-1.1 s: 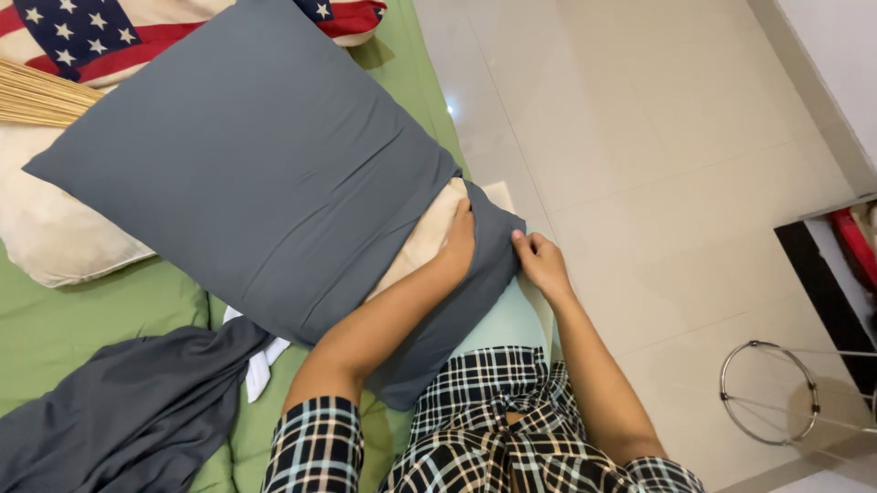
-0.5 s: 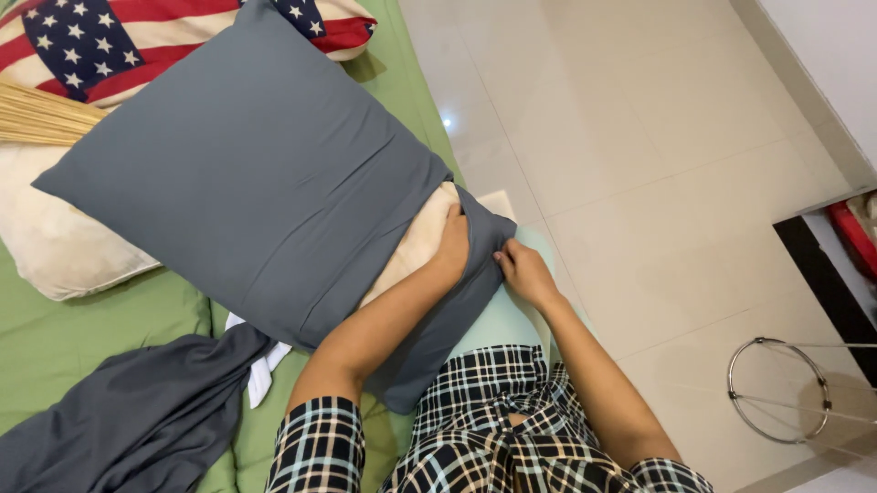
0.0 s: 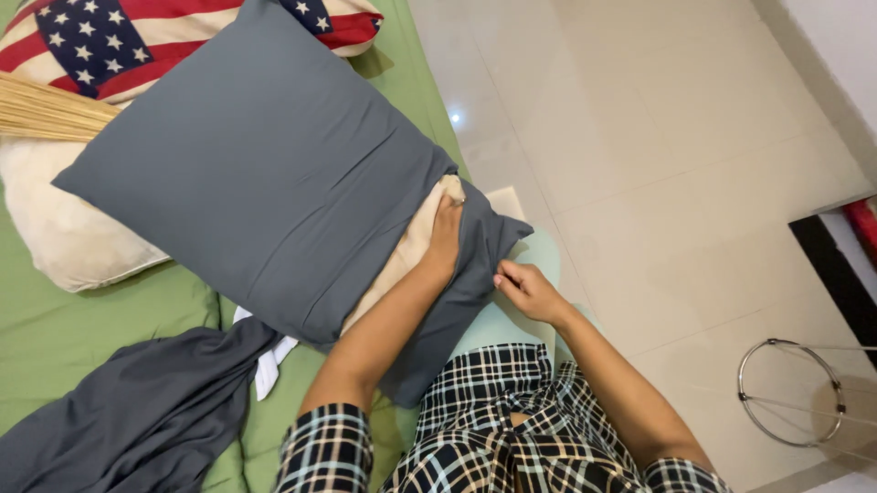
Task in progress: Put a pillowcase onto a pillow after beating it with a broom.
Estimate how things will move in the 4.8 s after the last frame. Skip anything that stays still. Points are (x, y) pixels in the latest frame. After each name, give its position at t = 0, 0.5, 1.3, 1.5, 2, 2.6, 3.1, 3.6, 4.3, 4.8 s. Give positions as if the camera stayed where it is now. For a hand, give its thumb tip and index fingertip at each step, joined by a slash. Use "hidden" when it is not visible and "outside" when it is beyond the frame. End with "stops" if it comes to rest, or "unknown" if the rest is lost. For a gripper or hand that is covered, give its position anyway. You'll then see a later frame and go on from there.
gray pillowcase: (290, 194) (279, 210) (282, 211) (288, 219) (284, 227) (297, 225) (291, 232) (305, 232) (234, 252) (253, 241)
cream inner pillow: (408, 249) (422, 241) (391, 291) (402, 294) (408, 295) hidden hidden hidden hidden hidden
left hand: (469, 216)/(473, 210) (433, 259)/(447, 262) (341, 284)/(331, 282) (330, 326)/(328, 324) (304, 406)/(293, 396) (353, 385)/(338, 349) (377, 370)/(352, 361) (324, 342)/(246, 341) (395, 419)/(402, 375) (283, 255)/(249, 231)
right hand: (496, 276)/(509, 283) (489, 255)/(498, 259) (415, 230)/(414, 221) (437, 220)/(436, 220) (489, 233)/(490, 238) (409, 310)/(406, 295) (414, 276)/(442, 246) (401, 208)/(405, 190) (363, 320)/(363, 317) (489, 261)/(496, 265)

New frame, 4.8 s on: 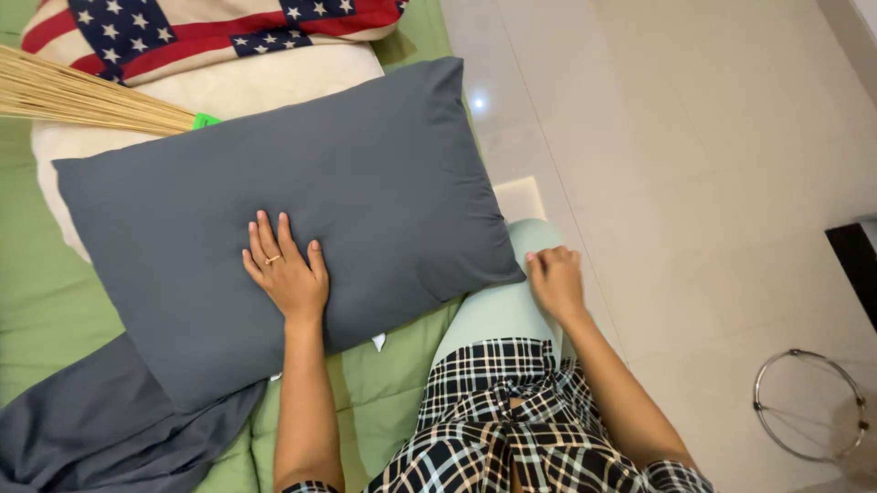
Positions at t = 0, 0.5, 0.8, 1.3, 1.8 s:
gray pillowcase: (288, 226) (329, 240) (352, 282) (364, 288) (380, 272)
left hand: (317, 242)/(284, 216) (306, 225)/(275, 203) (335, 186)/(306, 160) (385, 223)/(364, 194) (114, 177)/(98, 181)
right hand: (526, 255)/(533, 259) (545, 293)/(529, 289) (574, 310)/(577, 325) (526, 126)/(523, 144) (521, 150)/(517, 163)

